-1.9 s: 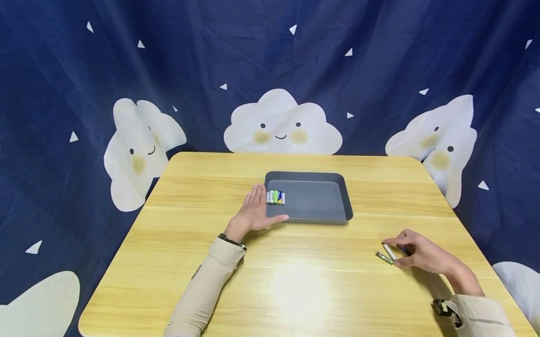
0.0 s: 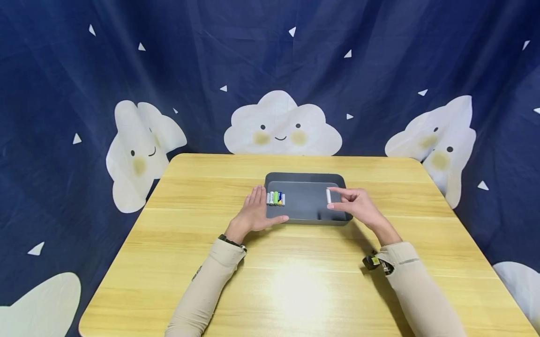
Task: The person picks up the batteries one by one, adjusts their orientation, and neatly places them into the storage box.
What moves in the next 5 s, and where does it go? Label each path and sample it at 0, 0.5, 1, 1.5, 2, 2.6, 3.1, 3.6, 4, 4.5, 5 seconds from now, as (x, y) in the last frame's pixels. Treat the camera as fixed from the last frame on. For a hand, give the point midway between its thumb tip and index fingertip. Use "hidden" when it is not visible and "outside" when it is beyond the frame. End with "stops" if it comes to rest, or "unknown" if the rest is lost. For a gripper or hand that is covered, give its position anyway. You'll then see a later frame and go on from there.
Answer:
white battery: (328, 196) (303, 192) (292, 195) (290, 199) stops
right hand: (328, 198) (302, 193) (289, 197) (287, 200) (285, 201) (284, 201) (289, 199) (313, 197) (347, 201) (376, 223) (382, 250)

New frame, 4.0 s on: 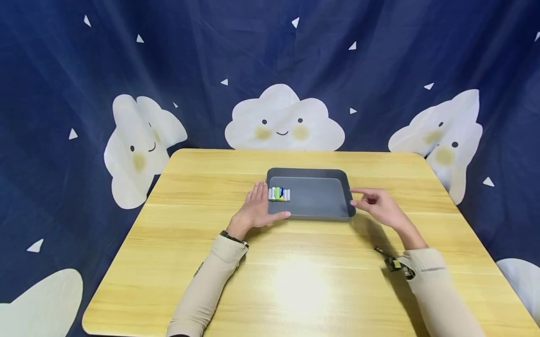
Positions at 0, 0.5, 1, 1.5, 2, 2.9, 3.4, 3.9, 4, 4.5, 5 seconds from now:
green and gold battery: (381, 251) (381, 251) (381, 251) (381, 250) (377, 249) (364, 230) (349, 215) (333, 199) (328, 198) (311, 192) (300, 191)
right hand: (350, 197) (380, 220) (386, 247) (379, 254) (375, 253) (363, 234) (347, 216) (331, 202) (327, 200) (310, 193) (297, 192)

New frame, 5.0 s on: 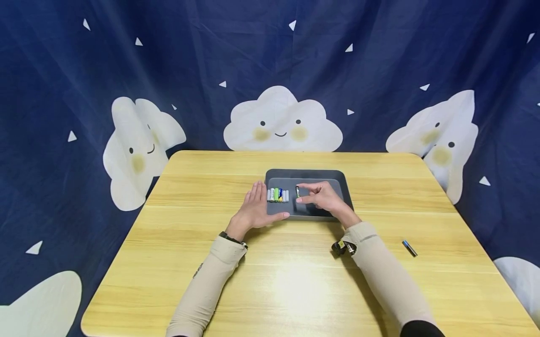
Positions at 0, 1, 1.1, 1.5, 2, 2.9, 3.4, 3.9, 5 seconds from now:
right hand: (295, 193) (288, 197) (288, 197) (287, 199) (288, 198) (314, 191) (353, 196) (385, 215) (413, 246)

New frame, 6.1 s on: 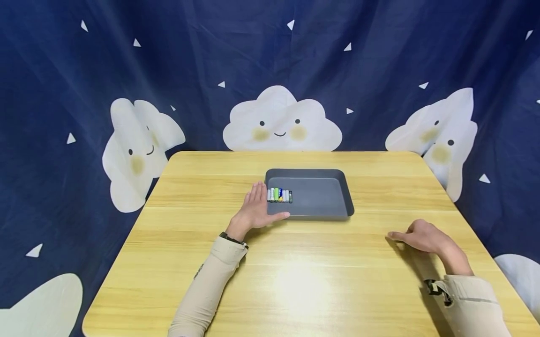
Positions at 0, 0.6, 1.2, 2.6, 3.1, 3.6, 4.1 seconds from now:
blue and black battery: (398, 241) (382, 208) (357, 192) (301, 191) (296, 194) stops
right hand: (401, 240) (378, 213) (356, 194) (298, 193) (293, 197) stops

